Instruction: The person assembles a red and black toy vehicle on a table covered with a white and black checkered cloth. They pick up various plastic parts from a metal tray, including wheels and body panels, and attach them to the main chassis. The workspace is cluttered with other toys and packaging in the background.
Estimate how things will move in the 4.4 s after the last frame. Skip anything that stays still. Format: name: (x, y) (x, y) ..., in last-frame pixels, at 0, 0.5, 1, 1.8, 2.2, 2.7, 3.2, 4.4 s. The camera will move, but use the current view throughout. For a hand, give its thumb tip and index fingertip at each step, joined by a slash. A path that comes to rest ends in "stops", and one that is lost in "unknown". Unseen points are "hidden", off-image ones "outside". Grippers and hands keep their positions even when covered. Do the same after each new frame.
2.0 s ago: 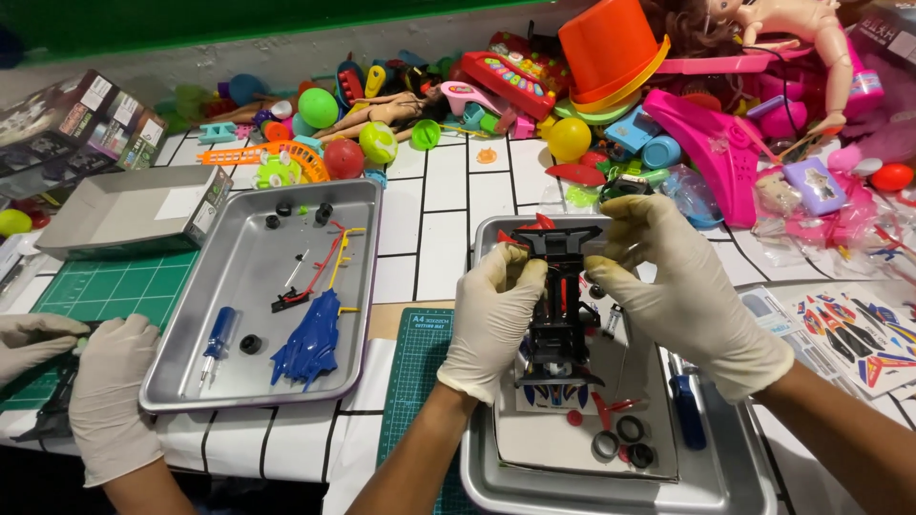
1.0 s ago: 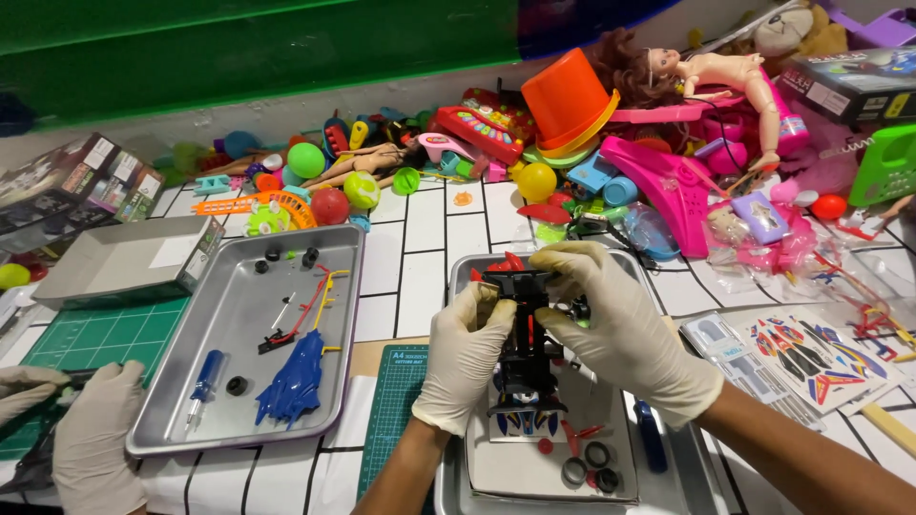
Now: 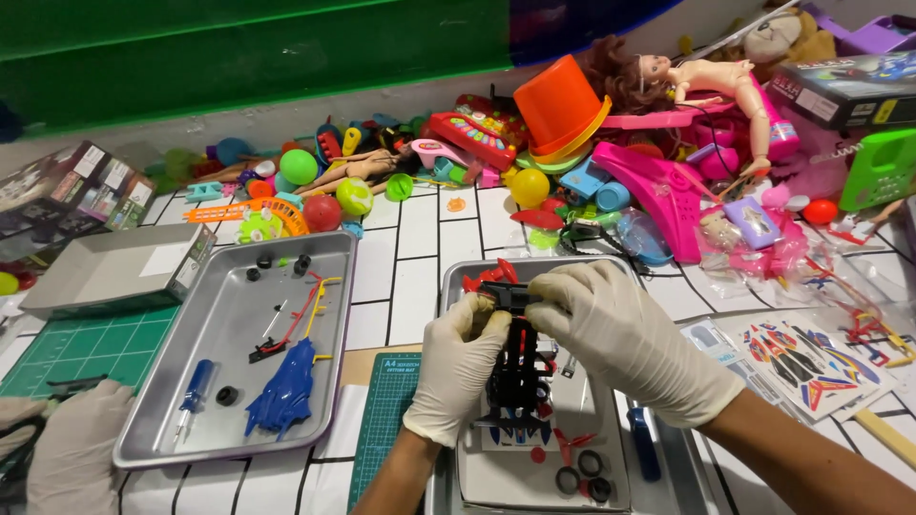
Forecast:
left hand: (507, 315)/(512, 320) (518, 319)/(514, 318) (517, 316)/(516, 319) (512, 315)/(513, 313) (513, 317)/(510, 313) (525, 320)/(522, 323) (515, 316)/(518, 318) (529, 316)/(527, 308)
right hand: (542, 312)/(533, 310) (535, 310)/(540, 309) (532, 314)/(540, 318) (544, 309)/(543, 294) (533, 334)/(545, 232) (525, 332)/(521, 271) (522, 339)/(516, 277) (524, 331)/(516, 278)

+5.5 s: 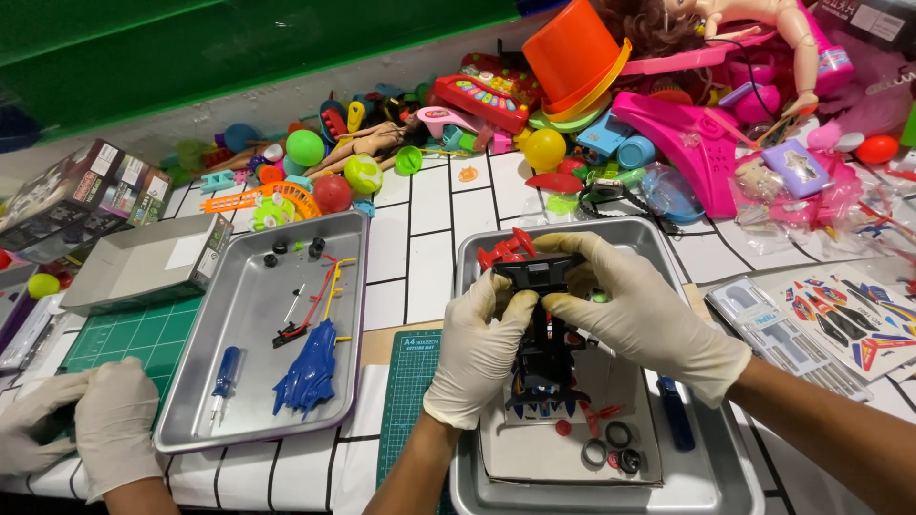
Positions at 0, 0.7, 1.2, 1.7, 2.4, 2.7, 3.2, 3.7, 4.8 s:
left hand: (541, 291)/(540, 281) (541, 291)/(538, 281) (542, 293)/(541, 286) (548, 291)/(544, 293) (544, 293)/(541, 293) (534, 288)/(533, 287) (527, 289)/(519, 301) (532, 294)/(536, 284) (532, 293)/(539, 275)
right hand: (531, 304)/(527, 243) (544, 298)/(534, 240) (534, 300)/(528, 248) (543, 305)/(531, 251) (551, 303)/(532, 250) (563, 291)/(549, 231) (558, 306)/(546, 237) (554, 301)/(542, 253) (549, 303)/(537, 256)

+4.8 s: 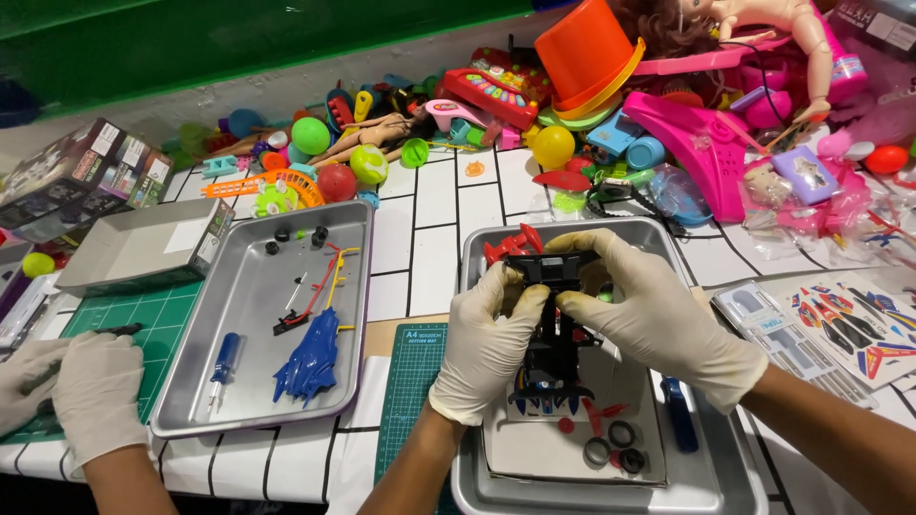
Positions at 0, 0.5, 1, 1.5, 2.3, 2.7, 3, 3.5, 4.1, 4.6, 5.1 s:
black toy car chassis: (551, 326) (548, 327) (546, 321) (514, 301) (515, 305) (504, 288) (515, 286) (515, 292) (530, 312) (552, 321) (560, 323)
left hand: (542, 288)/(550, 270) (541, 289)/(550, 274) (542, 284)/(538, 281) (497, 268)/(498, 264) (506, 267)/(503, 260) (479, 254)/(476, 249) (487, 252)/(484, 248) (486, 259)/(480, 260) (512, 269)/(507, 267) (554, 286)/(544, 270) (558, 289)/(552, 269)
right hand: (559, 299)/(548, 252) (560, 300)/(549, 251) (555, 302)/(547, 227) (576, 312)/(573, 296) (591, 334)/(577, 314) (575, 303)/(567, 279) (556, 310)/(543, 261) (550, 321)/(532, 285) (559, 294)/(550, 266) (548, 303)/(560, 268) (551, 296)/(555, 273)

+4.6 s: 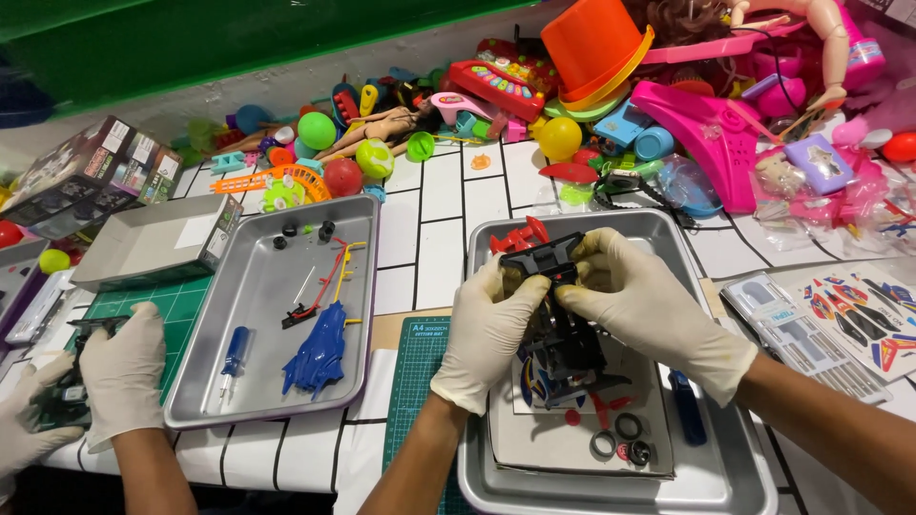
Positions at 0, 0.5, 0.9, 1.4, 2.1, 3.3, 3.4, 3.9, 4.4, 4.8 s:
black toy car chassis: (558, 315) (565, 316) (568, 319) (581, 313) (588, 322) (505, 278) (508, 280) (488, 274) (474, 270) (499, 285)
left hand: (559, 279)/(549, 263) (564, 282)/(558, 262) (548, 289)/(547, 276) (550, 285)/(541, 262) (558, 298)/(555, 268) (469, 255)/(457, 226) (475, 256)/(464, 227) (460, 247)/(445, 210) (447, 241)/(429, 203) (470, 256)/(469, 216)
right hand: (553, 297)/(566, 262) (557, 289)/(561, 266) (555, 294)/(560, 272) (561, 293)/(565, 272) (561, 304)/(554, 279) (603, 307)/(594, 305) (605, 311)/(590, 310) (557, 339)/(550, 332) (577, 321)/(563, 311) (589, 269)/(574, 260)

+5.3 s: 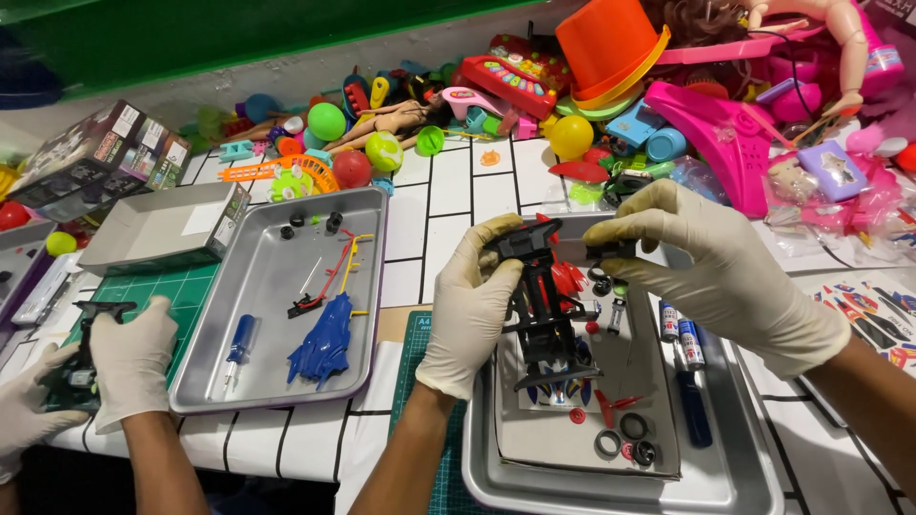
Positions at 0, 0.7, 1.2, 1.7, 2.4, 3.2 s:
black toy car chassis: (541, 302) (562, 319) (563, 321) (568, 317) (580, 313) (580, 314)
small black plastic clip: (611, 250) (598, 247) (562, 266) (573, 262) (562, 267) (557, 270)
left hand: (520, 265)/(524, 222) (549, 278)/(540, 231) (552, 279)/(546, 236) (556, 278)/(529, 227) (559, 288)/(529, 225) (558, 285)/(541, 221)
right hand: (606, 276)/(594, 236) (605, 261)/(587, 217) (584, 285)/(575, 266) (584, 277)/(581, 264) (575, 280)/(579, 274) (577, 279)/(573, 270)

